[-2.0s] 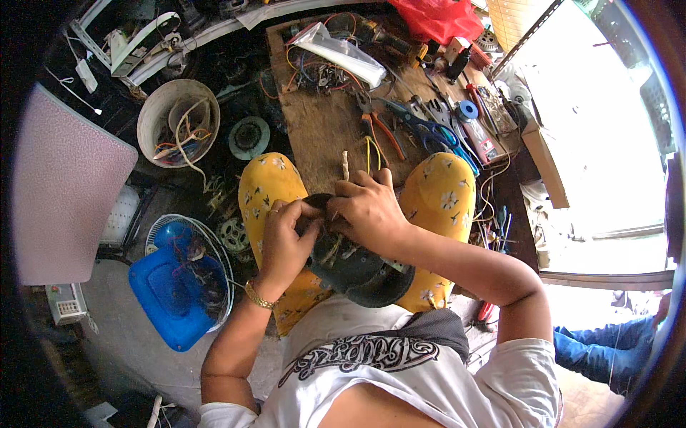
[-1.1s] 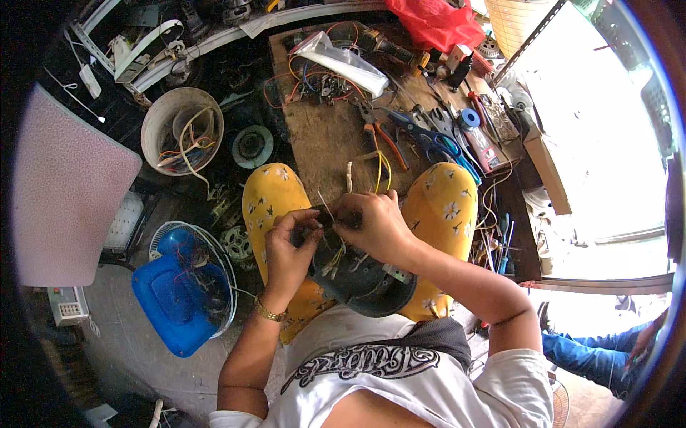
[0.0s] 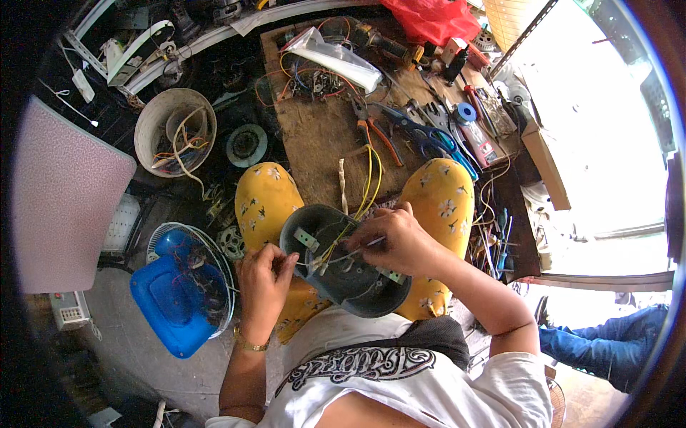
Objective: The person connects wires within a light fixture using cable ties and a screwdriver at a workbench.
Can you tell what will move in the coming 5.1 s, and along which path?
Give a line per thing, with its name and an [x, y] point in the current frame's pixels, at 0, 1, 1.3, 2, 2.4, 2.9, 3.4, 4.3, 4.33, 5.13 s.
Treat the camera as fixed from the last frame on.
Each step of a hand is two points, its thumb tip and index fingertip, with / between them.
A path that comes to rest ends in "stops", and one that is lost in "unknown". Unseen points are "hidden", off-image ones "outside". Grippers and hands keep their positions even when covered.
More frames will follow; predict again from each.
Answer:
white cable tie: [334, 259] [321, 242] [321, 242] [322, 227] [323, 227] [323, 228] [333, 237] [330, 221] [331, 221] [330, 244]
left hand: [296, 257]/[283, 263] [311, 244]/[306, 241] [320, 246]/[314, 243] [317, 234]/[310, 230] [319, 233]/[313, 231] [321, 235]/[318, 232] [328, 239]/[320, 237] [327, 248]/[319, 242] [327, 248]/[319, 242] [329, 257]/[324, 243]
right hand: [367, 253]/[356, 245] [350, 247]/[347, 244] [341, 247]/[340, 241] [340, 238]/[336, 214] [346, 247]/[337, 229] [344, 245]/[335, 225] [329, 225]/[329, 220] [343, 238]/[340, 230] [342, 237]/[339, 229] [335, 235]/[326, 227]

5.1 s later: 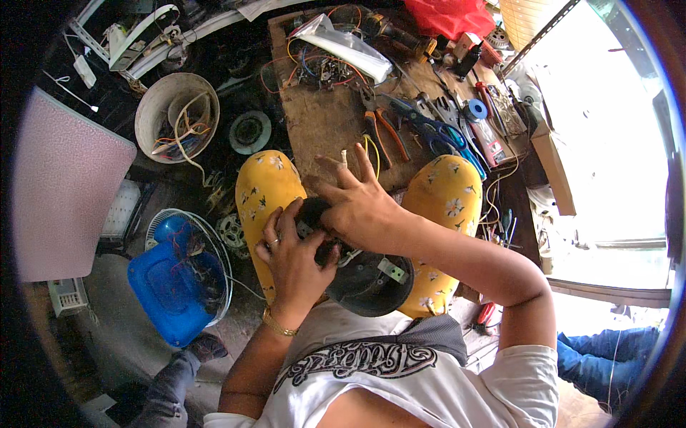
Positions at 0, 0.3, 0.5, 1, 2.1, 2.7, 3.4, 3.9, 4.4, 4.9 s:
white cable tie: [331, 238] [331, 235] [329, 228] [324, 223] [317, 216] [316, 186] [315, 231] [312, 232] [314, 232] [176, 193]
blue-handled scissors: [430, 125] [430, 125] [430, 125] [430, 125] [430, 125] [424, 122] [399, 249] [398, 242] [400, 247] [439, 160]
left hand: [330, 251]/[325, 237] [331, 251]/[326, 242] [331, 255]/[326, 245] [327, 246]/[322, 244] [329, 256]/[325, 244] [323, 222]/[315, 215] [322, 229]/[316, 226] [323, 229]/[317, 227] [327, 230]/[319, 227] [200, 200]/[187, 187]
right hand: [336, 229]/[327, 221] [340, 220]/[328, 212] [333, 210]/[334, 200] [326, 206]/[328, 194] [325, 217]/[330, 208] [432, 132]/[430, 123] [445, 272]/[428, 232] [444, 263]/[420, 229] [444, 255]/[424, 234] [464, 196]/[452, 158]

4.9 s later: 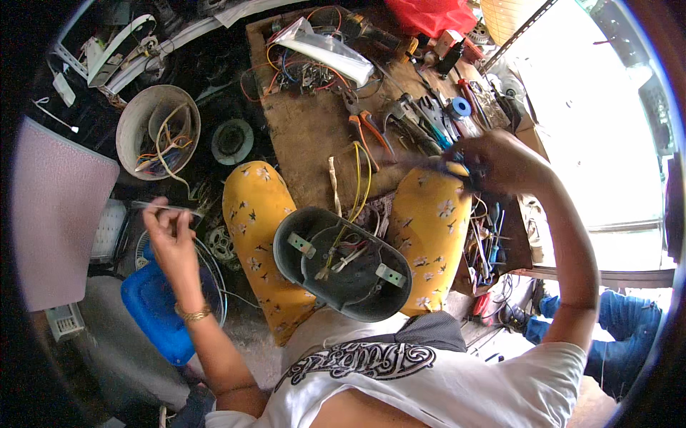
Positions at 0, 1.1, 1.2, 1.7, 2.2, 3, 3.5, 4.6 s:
dark gray oval light fixture housing with wires: [342, 263] [345, 260] [345, 260] [346, 261] [345, 263] [349, 254] [350, 256] [335, 251]
blue-handled scissors: [434, 164] [407, 118] stops
left hand: [192, 212]/[177, 200] [353, 269]/[351, 259] [362, 268]/[364, 256] [353, 268]/[368, 259] [292, 221]/[290, 207] [275, 261]/[271, 251] [281, 255]/[277, 248] [337, 176]/[335, 179]
right hand: [459, 198]/[446, 160] [399, 212]/[381, 205] [404, 202]/[391, 194] [401, 255]/[412, 225] [399, 288]/[407, 253] [416, 231]/[402, 204] [384, 195]/[382, 181] [470, 120]/[471, 120]

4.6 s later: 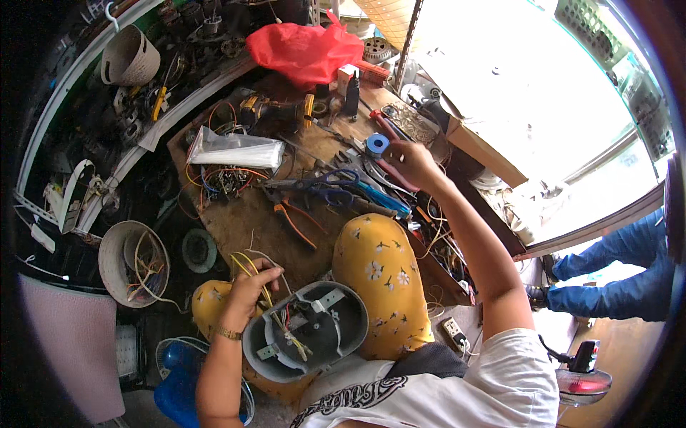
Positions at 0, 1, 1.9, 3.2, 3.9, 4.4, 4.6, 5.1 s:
dark gray oval light fixture housing with wires: [305, 331] [302, 338] [302, 338] [318, 322] stops
gray metal mounting bracket: hidden hidden [346, 148] [304, 328] [303, 337] stops
left hand: [279, 269]/[279, 271] [331, 146]/[324, 148] [332, 155]/[329, 154] [273, 355]/[262, 334] [283, 360]/[273, 345] stops
right hand: [385, 156]/[388, 153] [394, 172]/[401, 159] [388, 168]/[389, 146] [349, 320]/[325, 301] [331, 329]/[307, 321] stops

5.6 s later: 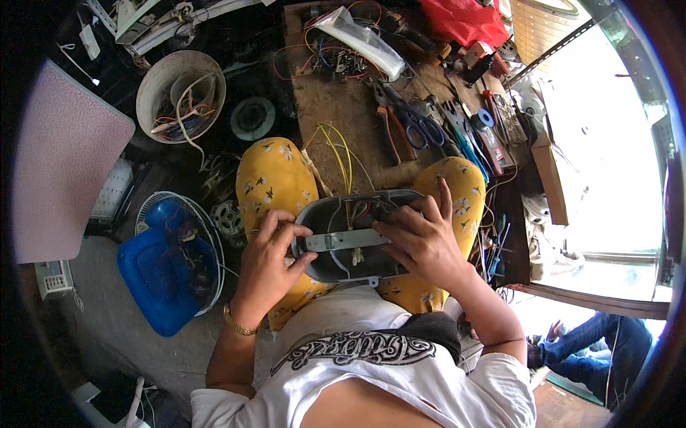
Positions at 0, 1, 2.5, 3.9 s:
gray metal mounting bracket: [352, 239] [358, 240] [377, 234] [377, 241]
left hand: [310, 258]/[304, 235] [314, 255]/[307, 236] [368, 249]/[371, 226] [364, 259]/[364, 238]
right hand: [388, 247]/[378, 226] [399, 248]/[391, 227] [419, 223]/[413, 205] [416, 246]/[409, 229]

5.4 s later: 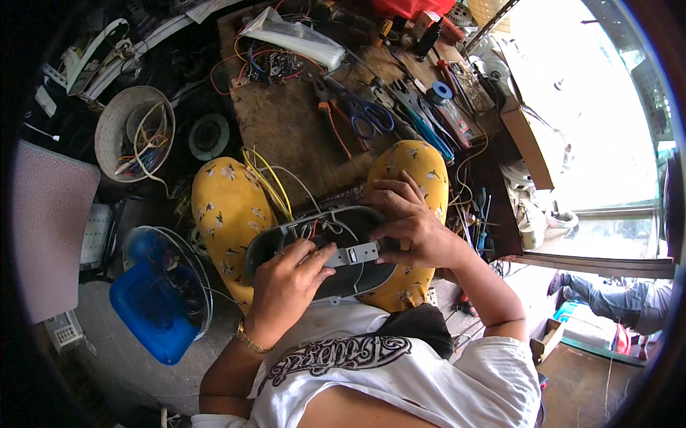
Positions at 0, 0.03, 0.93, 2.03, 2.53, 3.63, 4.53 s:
blue-handled scissors: [361, 111] [361, 111] [361, 111] [361, 111] [361, 111] [355, 135] [343, 147]
gray metal mounting bracket: [338, 257] [338, 257] [334, 246] [328, 250] [331, 251] [323, 268] [323, 268]
orange-handled pliers: [332, 116] [332, 116] [332, 116] [332, 116] [332, 116] [332, 125] [318, 102]
left hand: [330, 274]/[331, 248] [330, 274]/[331, 248] [331, 262]/[332, 238] [234, 258]/[228, 241] [280, 278]/[269, 255] [290, 48]/[292, 42] [288, 26]/[291, 23]
right hand: [382, 256]/[374, 237] [382, 257]/[374, 237] [381, 246]/[373, 223] [384, 239]/[375, 219] [388, 240]/[381, 222] [312, 123]/[328, 81] [302, 125]/[316, 80]

